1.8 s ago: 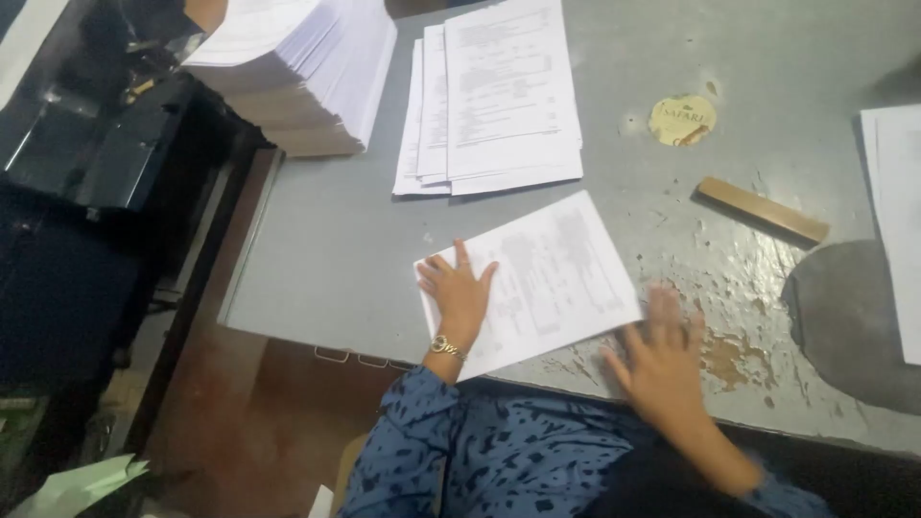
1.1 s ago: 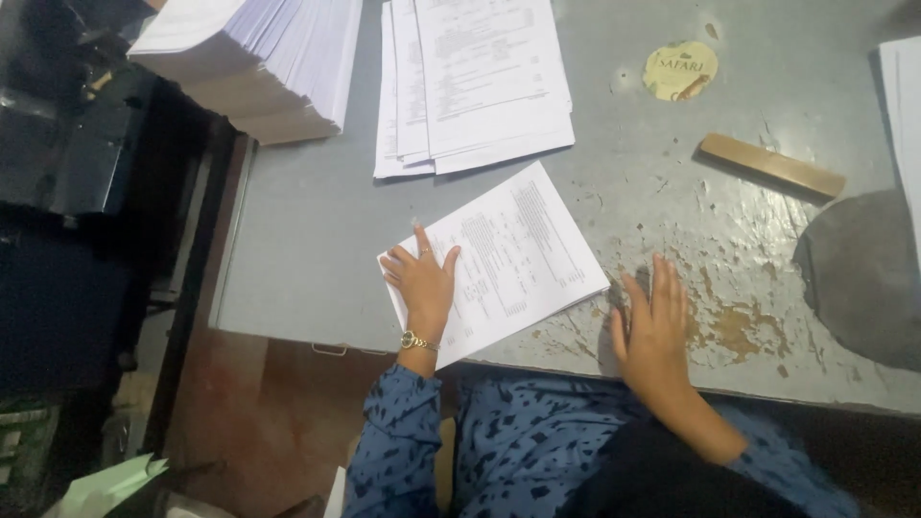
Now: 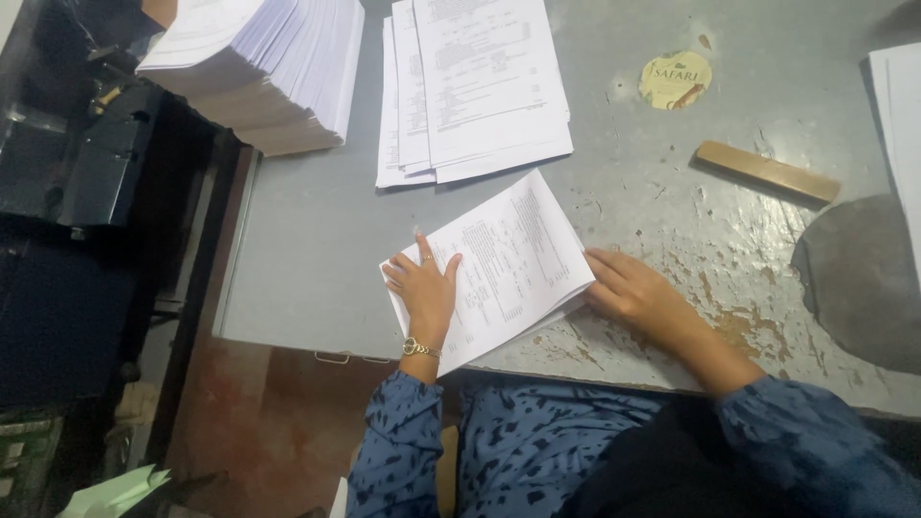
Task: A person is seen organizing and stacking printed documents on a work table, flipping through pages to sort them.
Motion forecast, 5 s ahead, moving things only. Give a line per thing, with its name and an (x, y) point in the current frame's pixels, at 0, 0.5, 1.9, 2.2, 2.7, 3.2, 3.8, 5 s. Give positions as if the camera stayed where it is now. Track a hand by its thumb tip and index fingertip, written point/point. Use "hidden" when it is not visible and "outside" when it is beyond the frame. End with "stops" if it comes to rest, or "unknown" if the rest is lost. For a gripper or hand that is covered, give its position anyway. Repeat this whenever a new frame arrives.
left hand: (458, 253)/(416, 236) (460, 252)/(417, 235) (458, 259)/(414, 242) (456, 258)/(413, 241) (456, 259)/(413, 240) (449, 271)/(481, 240) (540, 243)/(517, 226) (549, 248)/(537, 213)
right hand: (587, 300)/(579, 279) (584, 289)/(603, 230) (596, 303)/(556, 286) (598, 306)/(554, 296) (599, 321)/(559, 295) (592, 330)/(562, 302) (593, 322)/(562, 294) (547, 215)/(535, 203)

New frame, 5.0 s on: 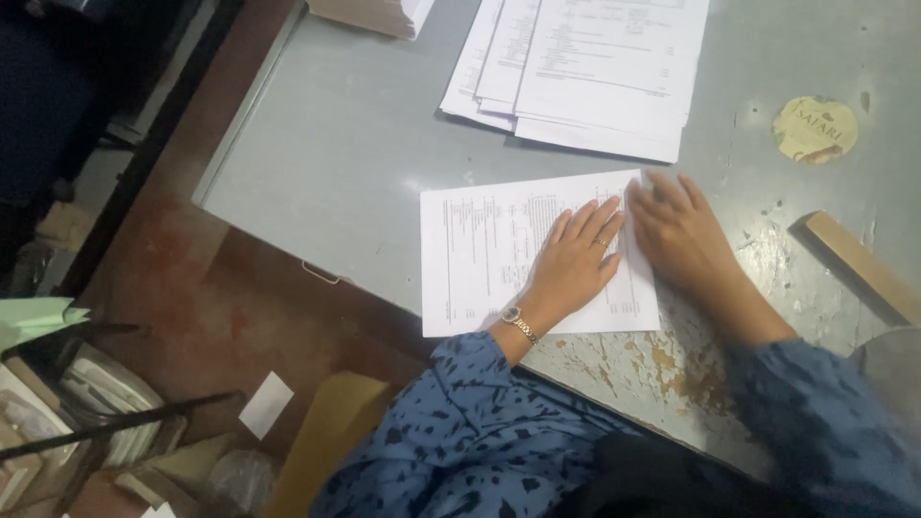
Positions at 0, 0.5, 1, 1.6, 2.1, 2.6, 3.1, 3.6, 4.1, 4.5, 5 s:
folded printed paper sheets: (538, 255) (537, 253) (540, 254) (541, 251) (543, 253) (555, 260) stops
left hand: (620, 258)/(622, 215) (622, 256)/(617, 217) (620, 253)/(621, 211) (639, 271)/(628, 214) (618, 249)/(620, 208) (624, 252)/(627, 212) (628, 255)/(629, 214) (625, 256)/(628, 215) (627, 256)/(630, 215) (625, 255)/(628, 214) (637, 266)/(643, 223)
right hand: (632, 223)/(624, 203) (634, 204)/(623, 181) (624, 196)/(632, 182) (636, 234)/(641, 222) (691, 306)/(706, 269) (604, 381)/(616, 345) (624, 377)/(631, 350) (625, 378)/(635, 350) (612, 379)/(626, 344) (600, 364)/(637, 333) (606, 347)/(632, 321)

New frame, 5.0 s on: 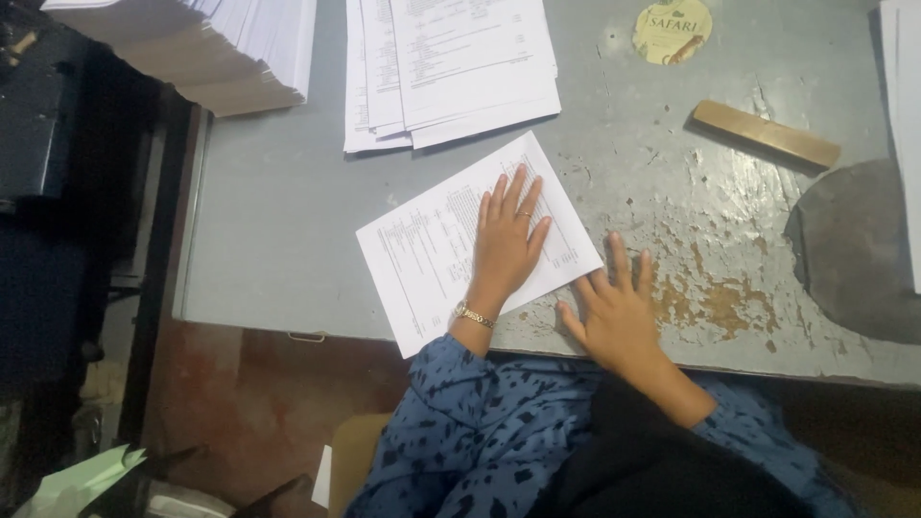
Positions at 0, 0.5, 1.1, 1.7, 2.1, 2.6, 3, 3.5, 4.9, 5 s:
left hand: (549, 219)/(540, 179) (553, 225)/(559, 189) (561, 228)/(562, 190) (548, 224)/(551, 188) (527, 213)/(529, 173) (537, 215)/(536, 177) (536, 215)/(547, 184) (537, 224)/(552, 191) stops
right hand: (553, 302)/(571, 269) (543, 298)/(555, 252) (547, 303)/(568, 256) (546, 301)/(559, 259) (562, 302)/(562, 266) (576, 313)/(577, 265) (553, 296)/(554, 235) (574, 244)/(550, 224) (562, 267)/(551, 231) (560, 272)/(547, 233)

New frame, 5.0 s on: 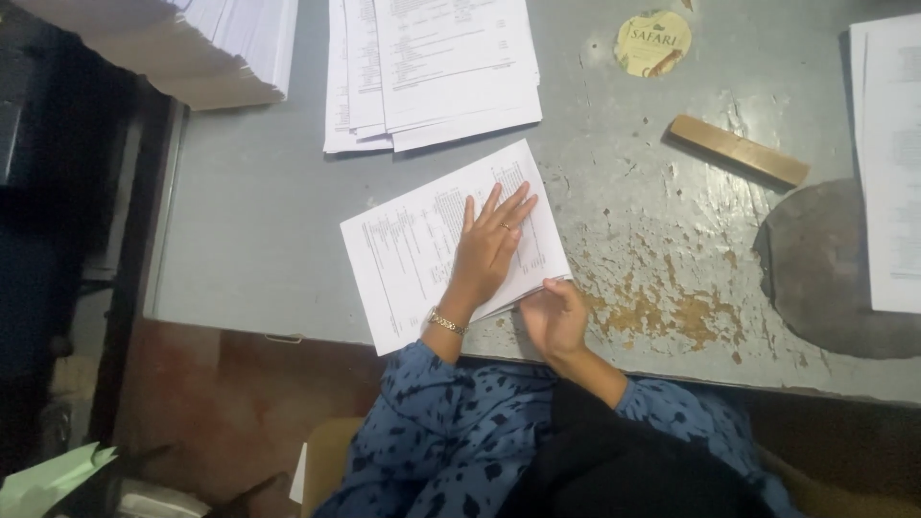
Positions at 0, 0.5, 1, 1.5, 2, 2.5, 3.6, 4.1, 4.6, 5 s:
left hand: (517, 230)/(537, 197) (516, 235)/(537, 197) (515, 231)/(542, 195) (528, 237)/(545, 199) (532, 239)/(545, 202) (535, 240)/(547, 223) (529, 246)/(556, 225) (530, 243)/(552, 224) (534, 241)/(539, 234) (554, 251)/(538, 235)
right hand: (543, 278)/(531, 238) (499, 269)/(492, 254) (499, 274)/(509, 246) (524, 278)/(529, 248) (542, 290)/(570, 296) (564, 315)/(563, 262) (589, 332)/(575, 281) (608, 269)/(610, 257) (553, 228)/(560, 215) (569, 269)/(576, 258)

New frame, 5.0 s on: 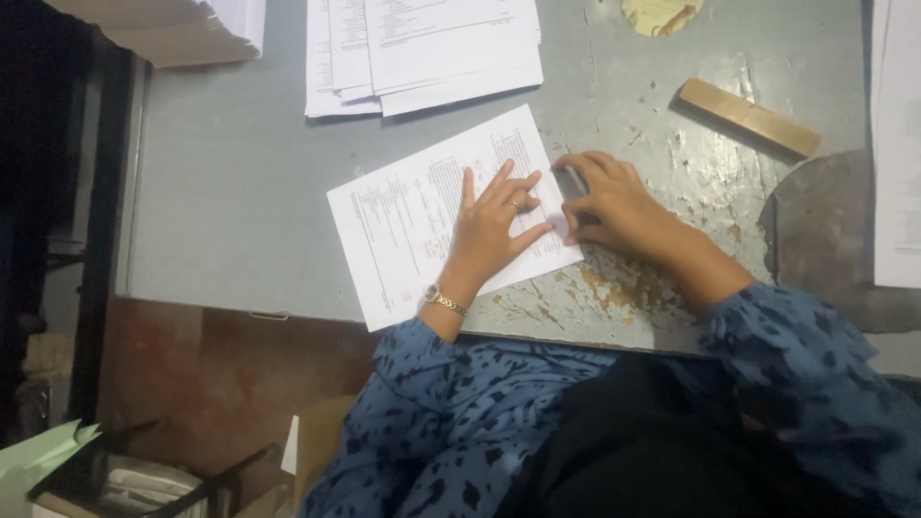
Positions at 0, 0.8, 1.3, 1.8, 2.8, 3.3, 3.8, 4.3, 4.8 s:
folded printed paper sheets: (455, 219) (454, 217) (452, 214) (455, 221) (459, 242) (453, 240) (439, 241) (440, 239) (445, 226)
left hand: (554, 225)/(538, 208) (581, 247)/(540, 174) (579, 242)/(538, 167) (559, 315)/(536, 234) (479, 273)/(483, 275) (462, 275)/(473, 279) (493, 264)/(498, 263) (546, 268)/(527, 243) (557, 284)/(563, 258)
right hand: (569, 244)/(577, 233) (566, 213)/(571, 206) (526, 98)/(536, 111) (611, 224)/(599, 200) (558, 323)/(549, 292) (540, 288)/(539, 254) (547, 265)/(536, 249) (597, 282)/(580, 266) (579, 258)/(569, 246)

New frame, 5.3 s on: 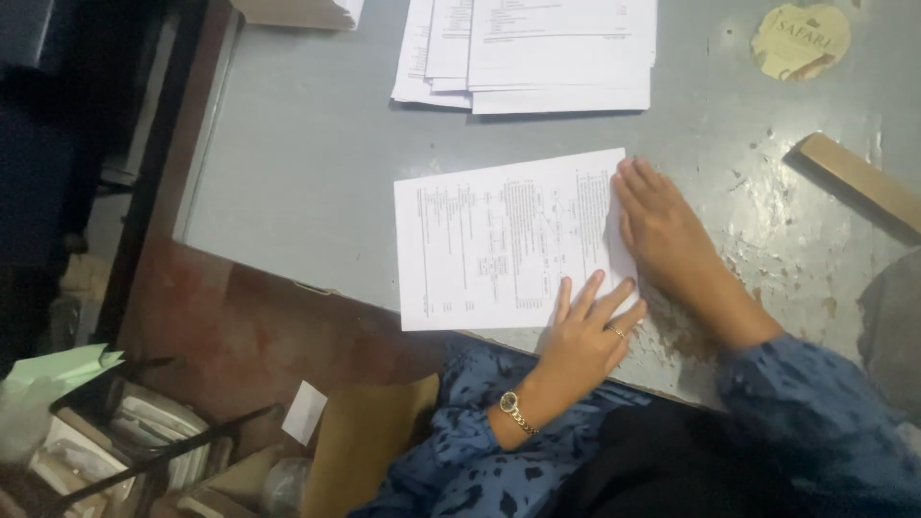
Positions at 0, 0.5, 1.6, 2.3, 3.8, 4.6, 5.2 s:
folded printed paper sheets: (518, 242) (519, 244) (519, 247) (635, 217) (621, 229) (652, 225) (683, 229)
left hand: (630, 331)/(644, 305) (641, 337)/(638, 309) (467, 211)/(449, 172) (730, 189)/(728, 131) (699, 152)/(714, 132) (822, 258)/(801, 200) (798, 234)/(780, 236)
right hand: (622, 211)/(614, 178) (591, 199)/(602, 150) (590, 204)/(584, 159) (766, 155)/(754, 141) (739, 171)/(727, 157) (875, 207)/(881, 177) (840, 222)/(845, 215)

